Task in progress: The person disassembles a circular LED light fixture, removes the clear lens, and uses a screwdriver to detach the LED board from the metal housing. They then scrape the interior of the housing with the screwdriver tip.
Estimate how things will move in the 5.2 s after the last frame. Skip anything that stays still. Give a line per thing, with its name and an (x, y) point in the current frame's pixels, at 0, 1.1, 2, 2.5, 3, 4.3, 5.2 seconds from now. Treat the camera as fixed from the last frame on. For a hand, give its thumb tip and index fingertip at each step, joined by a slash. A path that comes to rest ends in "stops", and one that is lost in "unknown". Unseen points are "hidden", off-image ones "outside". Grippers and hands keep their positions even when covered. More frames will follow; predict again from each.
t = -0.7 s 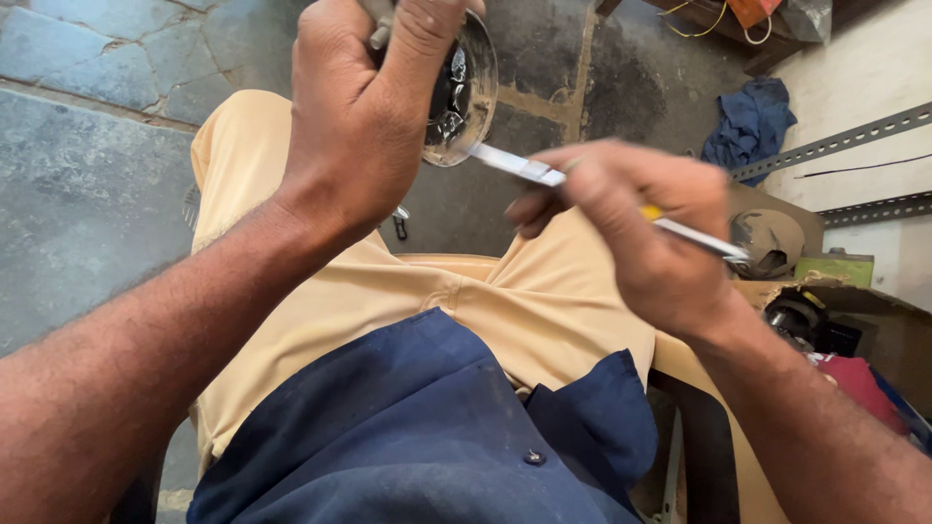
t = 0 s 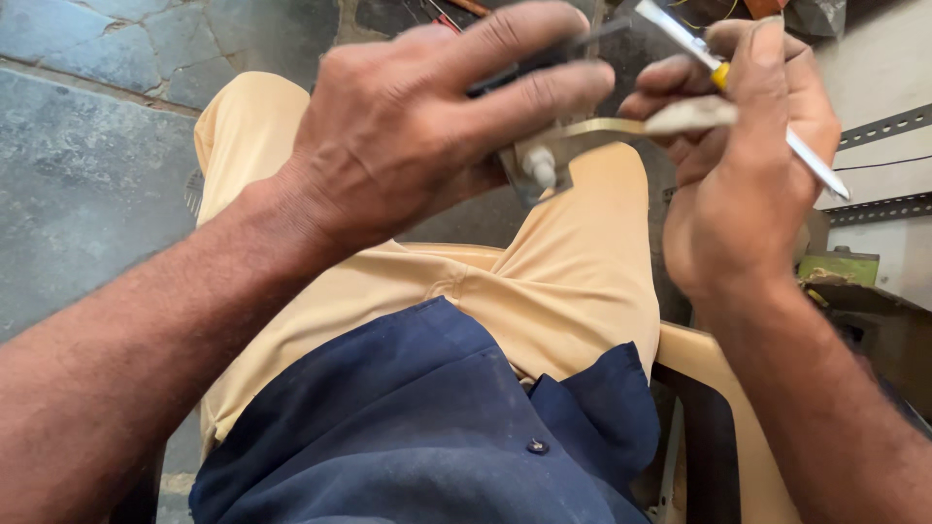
round LED light fixture with metal bracket: (532, 124) (525, 109) (429, 49) (455, 112) (455, 124) (450, 130) (443, 105)
yellow-handled screwdriver: (731, 84) (673, 90) (632, 125) (668, 140) (611, 179) (571, 175) (591, 175)
left hand: (539, 153)/(591, 87) (538, 140)/(603, 116) outside outside/(453, 72) (450, 9)/(462, 88) (475, 111)/(478, 82) outside/(470, 33)
right hand: (765, 63)/(715, 43) (740, 28)/(659, 84) (691, 93)/(593, 102) (630, 121)/(603, 89) (556, 156)/(554, 120) (507, 142)/(515, 134) (522, 131)/(523, 106)

